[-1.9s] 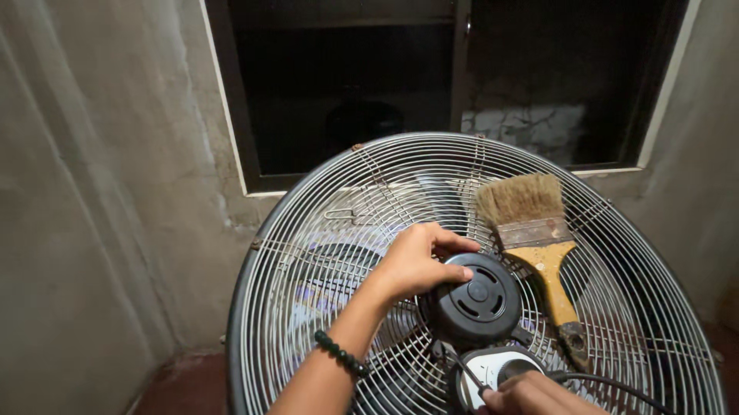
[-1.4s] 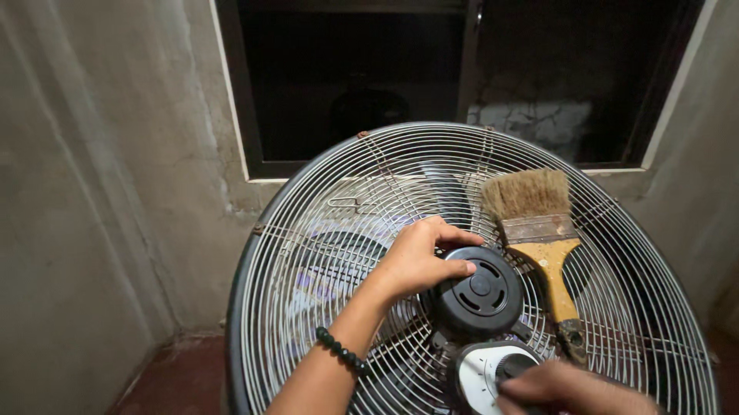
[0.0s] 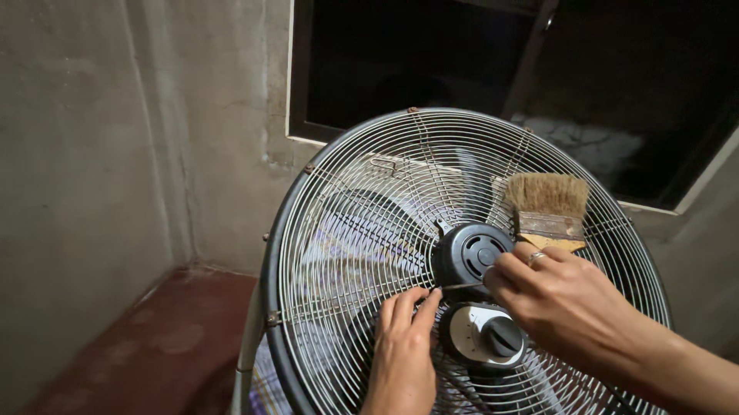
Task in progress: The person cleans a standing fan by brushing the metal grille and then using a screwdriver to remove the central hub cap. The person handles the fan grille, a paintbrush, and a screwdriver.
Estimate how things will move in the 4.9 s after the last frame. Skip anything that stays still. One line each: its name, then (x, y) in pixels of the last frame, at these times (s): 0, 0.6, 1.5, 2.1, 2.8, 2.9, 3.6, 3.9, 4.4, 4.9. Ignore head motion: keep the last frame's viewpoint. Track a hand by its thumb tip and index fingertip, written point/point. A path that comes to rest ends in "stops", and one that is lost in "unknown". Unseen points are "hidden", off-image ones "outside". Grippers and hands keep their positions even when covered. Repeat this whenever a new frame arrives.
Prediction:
double-ended screwdriver with black grip: (483, 287) (482, 279) (480, 266) (495, 276) (498, 266) (501, 265) (522, 270) (513, 280) (508, 257) (512, 274)
left hand: (412, 343)/(432, 290) (463, 262)/(466, 266) (460, 277)/(472, 266) (460, 279)/(472, 271) (465, 277)/(469, 264) (461, 276)/(465, 264) (448, 288)/(444, 272) (443, 287)/(445, 273) (448, 292)/(447, 272) (460, 283)/(450, 273)
right hand: (515, 304)/(490, 276) (474, 258)/(459, 239) (466, 287)/(469, 266) (468, 289)/(476, 268) (475, 281)/(485, 266) (472, 279)/(488, 262) (497, 269)/(501, 263) (492, 289)/(500, 273) (478, 254)/(489, 262) (475, 273)/(488, 272)

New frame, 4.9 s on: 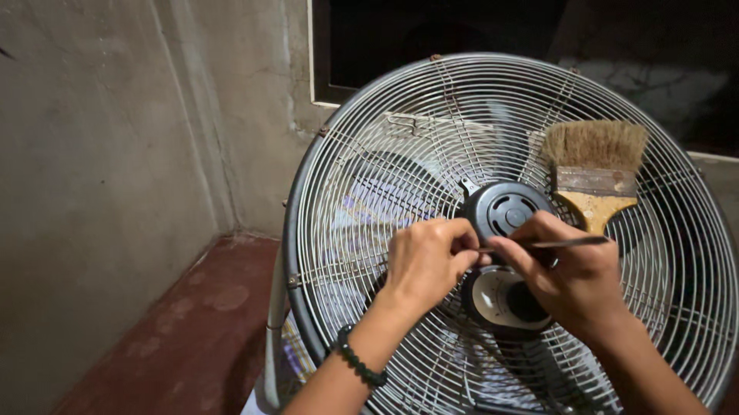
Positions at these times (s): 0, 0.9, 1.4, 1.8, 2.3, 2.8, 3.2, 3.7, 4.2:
double-ended screwdriver with black grip: (538, 244) (535, 233) (531, 248) (530, 231) (521, 235) (532, 237) (541, 258) (526, 302) (510, 309)
left hand: (480, 254)/(469, 244) (442, 241)/(461, 228) (473, 251)/(482, 240) (482, 238)/(493, 230) (479, 240)/(487, 232) (461, 252)/(466, 238) (465, 257)/(470, 243) (472, 263)/(462, 221) (467, 258)/(463, 216)
right hand: (495, 244)/(511, 243) (510, 236)/(517, 229) (502, 258)/(519, 245) (503, 249)/(506, 227) (495, 255)/(497, 234) (501, 243)/(520, 243) (513, 268)/(524, 259) (522, 307)/(528, 308) (493, 302)/(508, 303)

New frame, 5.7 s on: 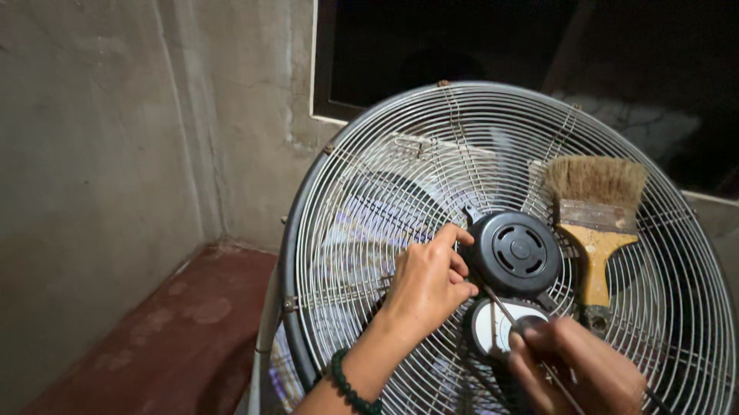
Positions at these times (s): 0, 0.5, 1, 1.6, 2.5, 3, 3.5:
double-ended screwdriver with black grip: (531, 344) (543, 350) (536, 350) (531, 254) (484, 187) (469, 192) (467, 197)
left hand: (473, 289)/(468, 243) (473, 291)/(466, 245) (472, 290)/(465, 245) (467, 282)/(460, 241) (471, 280)/(458, 250) (470, 281)/(457, 256) (469, 286)/(455, 262)
right hand: (510, 334)/(527, 335) (514, 336)/(526, 334) (506, 332)/(526, 336) (487, 247)/(505, 259) (455, 200)/(469, 205) (445, 209)/(458, 213) (447, 212)/(462, 206)

